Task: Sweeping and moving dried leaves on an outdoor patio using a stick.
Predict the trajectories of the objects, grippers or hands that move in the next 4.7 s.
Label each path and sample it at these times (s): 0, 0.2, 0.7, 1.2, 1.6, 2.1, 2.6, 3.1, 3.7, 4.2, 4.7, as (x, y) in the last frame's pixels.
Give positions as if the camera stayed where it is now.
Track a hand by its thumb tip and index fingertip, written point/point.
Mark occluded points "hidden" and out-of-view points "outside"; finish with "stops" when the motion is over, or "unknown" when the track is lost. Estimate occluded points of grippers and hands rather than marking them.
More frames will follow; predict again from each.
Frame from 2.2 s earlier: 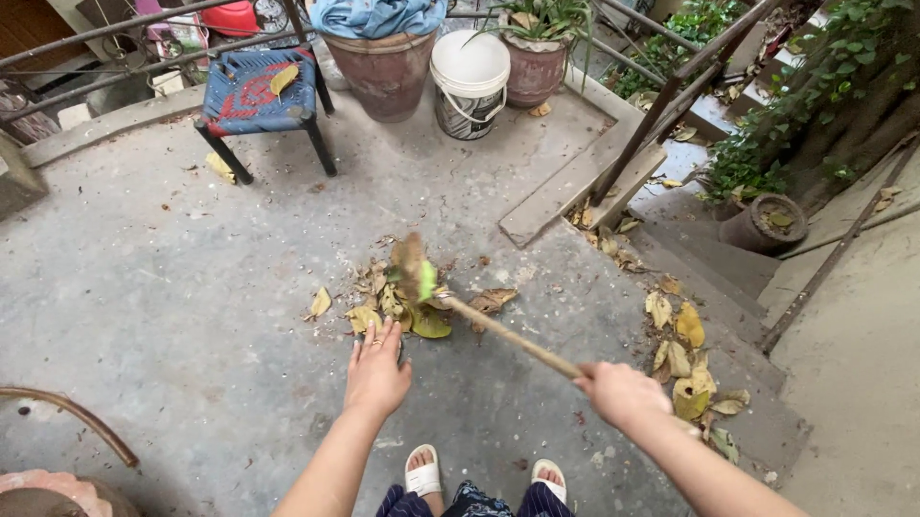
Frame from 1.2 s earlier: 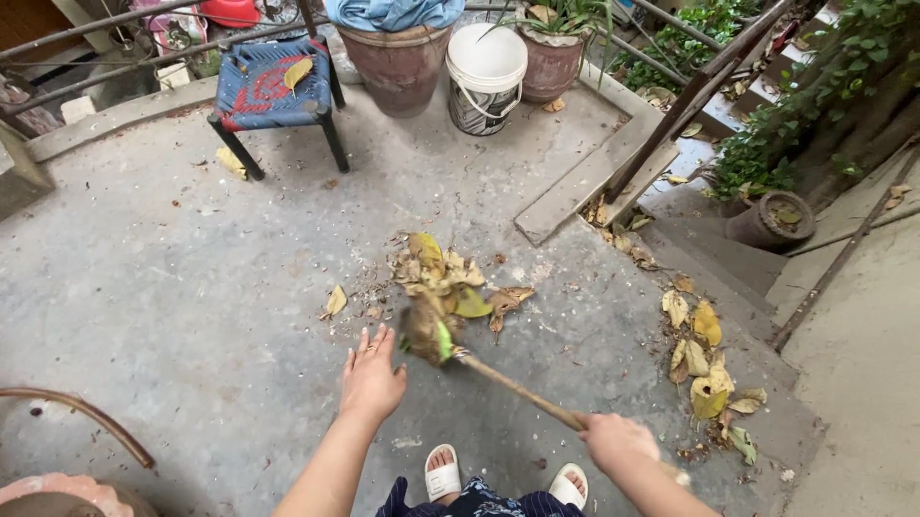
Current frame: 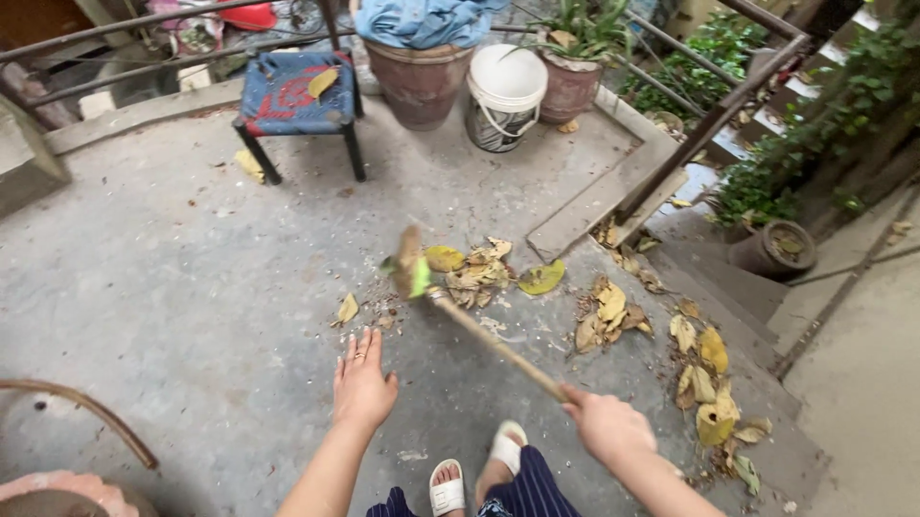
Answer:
small broom with wooden stick handle: (492, 342) (436, 350) (431, 327) (544, 285) (598, 265) (506, 211) (458, 194) (530, 227) (592, 246) (437, 232) (478, 255)
pile of dried yellow and brown leaves: (482, 273) (472, 263) (472, 263) (523, 240) (580, 248) (576, 212) (551, 200) (556, 196) (627, 214) (673, 339) (673, 339)
left hand: (392, 376)/(372, 329) (369, 375)/(344, 329) (341, 351)/(314, 309) (389, 292)/(370, 251) (420, 250)/(405, 210) (399, 220)/(383, 182) (345, 187)/(338, 152) (383, 178)/(386, 146) (410, 173)/(416, 145) (385, 186)/(391, 158) (379, 185)/(387, 158)
right hand: (569, 405)/(567, 389) (506, 389)/(499, 373) (482, 342)/(472, 341) (594, 316)/(579, 310) (652, 270)/(661, 280) (558, 229)/(553, 227) (488, 219)/(485, 217) (570, 245)/(575, 249) (621, 272)/(627, 279) (469, 259)/(488, 272) (518, 294)/(517, 286)

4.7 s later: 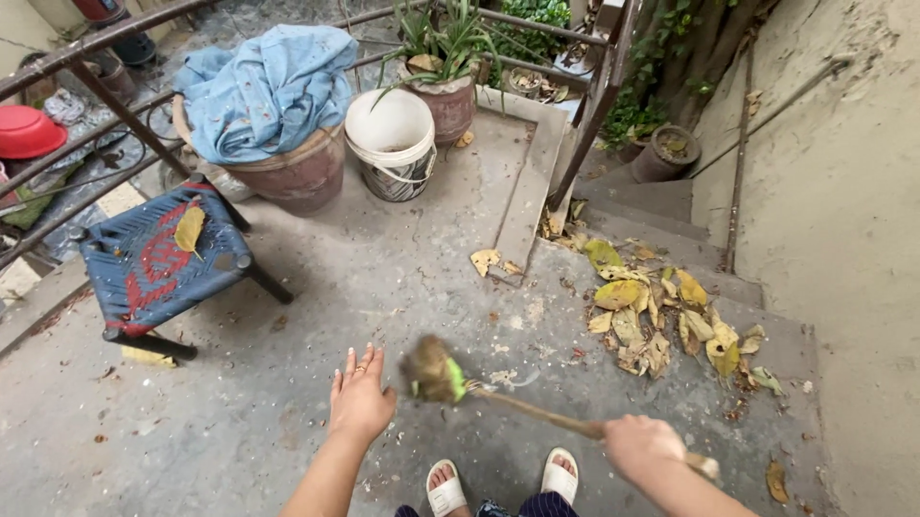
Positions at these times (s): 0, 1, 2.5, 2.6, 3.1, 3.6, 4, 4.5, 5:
small broom with wooden stick handle: (535, 411) (584, 275) (752, 325) (753, 318) (821, 204) (827, 242) (860, 282) (858, 250) (884, 219)
pile of dried yellow and brown leaves: (658, 316) (658, 316) (658, 316) (658, 316) (781, 232) (818, 206) (834, 203) (865, 190) outside
left hand: (388, 392)/(376, 349) (428, 316)/(417, 270) (582, 274)/(576, 236) (587, 267)/(579, 230) (627, 233)/(619, 197) (679, 222)/(671, 190) (712, 221)/(707, 190) (726, 201)/(729, 170) (719, 176)/(727, 151)
right hand: (611, 450)/(594, 427) (632, 296)/(639, 312) (833, 326)/(820, 324) (835, 320)/(831, 319) (868, 235)/(876, 245) (909, 247)/(892, 246) outside outside outside

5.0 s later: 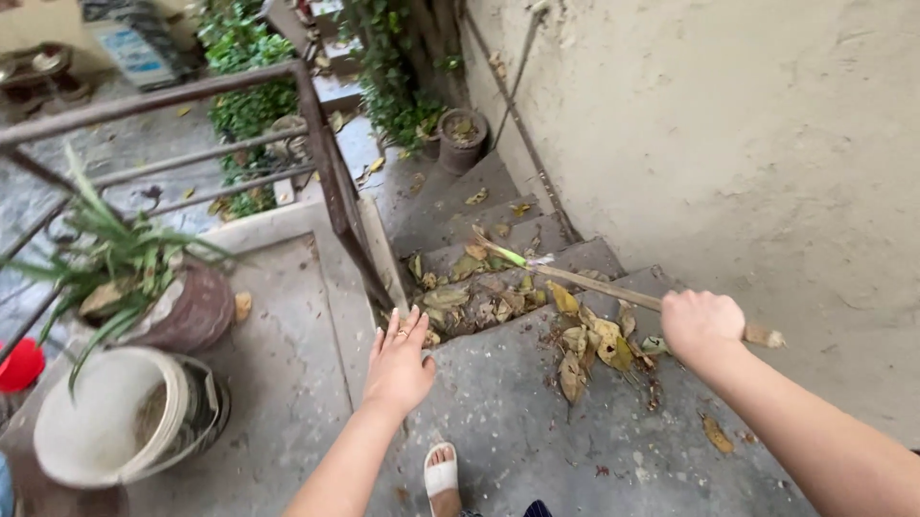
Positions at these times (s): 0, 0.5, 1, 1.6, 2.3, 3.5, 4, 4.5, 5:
small broom with wooden stick handle: (611, 290) (731, 360) (849, 502) outside (659, 352) (595, 483) (508, 343) (611, 454) (653, 386)
pile of dried yellow and brown leaves: (532, 309) (532, 309) (532, 309) (532, 309) (532, 309) (532, 309) (553, 357) (586, 347) (702, 367)
left hand: (426, 360)/(422, 316) (479, 344)/(481, 302) (518, 354)/(523, 311) (563, 365)/(581, 323) (609, 377)/(604, 343) (573, 477)/(568, 471) (484, 363)/(486, 367) (569, 452)/(577, 456) (624, 392)/(620, 393)
right hand: (680, 314)/(679, 320) (803, 400)/(801, 405) outside outside (700, 435)/(705, 444) outside outside/(756, 515) outside outside

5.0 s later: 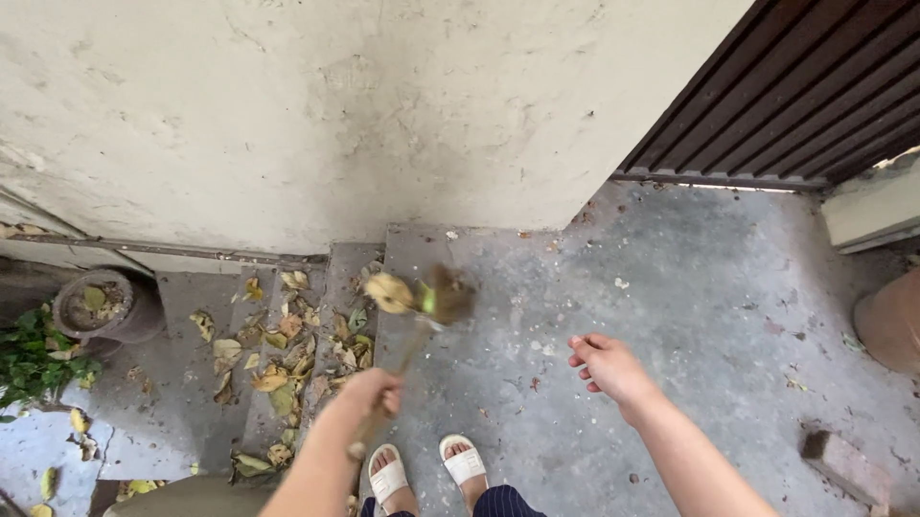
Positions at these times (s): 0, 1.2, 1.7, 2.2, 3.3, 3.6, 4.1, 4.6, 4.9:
small broom with wooden stick handle: (410, 353) (490, 341) (348, 320) (459, 363) (378, 433) (348, 420) (364, 414) (460, 437) (386, 420)
left hand: (398, 380)/(398, 383) (485, 369)/(482, 368) (369, 350)/(373, 354) (434, 407)/(440, 395) (344, 451)/(348, 457) (332, 461)/(326, 468) (353, 453)/(363, 447) (444, 469)/(449, 479) (387, 461)/(383, 466)
right hand: (574, 341)/(567, 350) (577, 354)/(572, 362) (579, 354)/(572, 361) (575, 337)/(570, 346) (564, 350)/(566, 364) (561, 350)/(565, 366) (533, 366)/(536, 380) (530, 342)/(530, 352) (529, 347)/(533, 363)

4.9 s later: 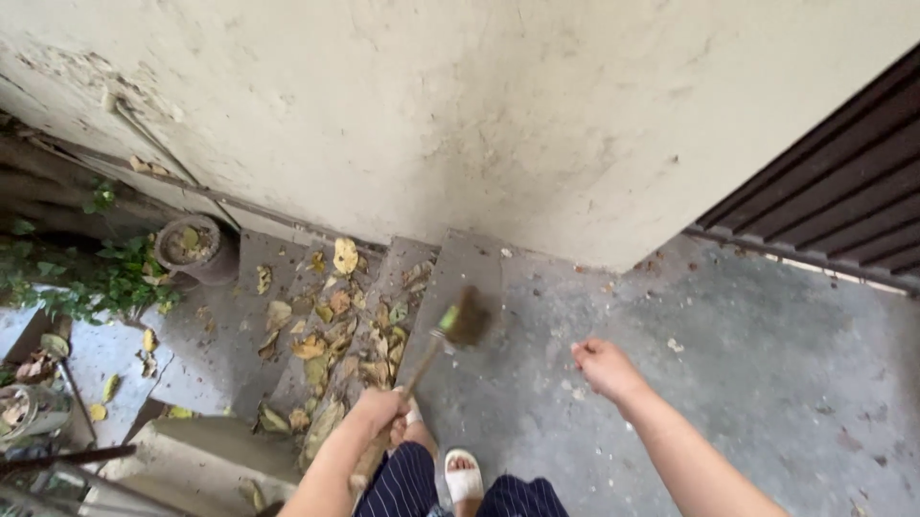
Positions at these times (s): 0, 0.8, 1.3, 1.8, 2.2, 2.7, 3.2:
small broom with wooden stick handle: (418, 373) (423, 271) (302, 182) (288, 157) (323, 163) (355, 154) (366, 173)
left hand: (413, 409)/(407, 413) (401, 290)/(406, 295) (293, 198)/(295, 199) (277, 178)/(279, 179) (315, 177)/(313, 178) (348, 166)/(346, 168) (371, 192)/(369, 191)
right hand: (573, 347)/(574, 362) (502, 235)/(501, 249) (456, 178)/(458, 194) (398, 114)/(404, 126) (408, 92)/(414, 106) (429, 79)/(435, 95) (449, 94)/(455, 101)

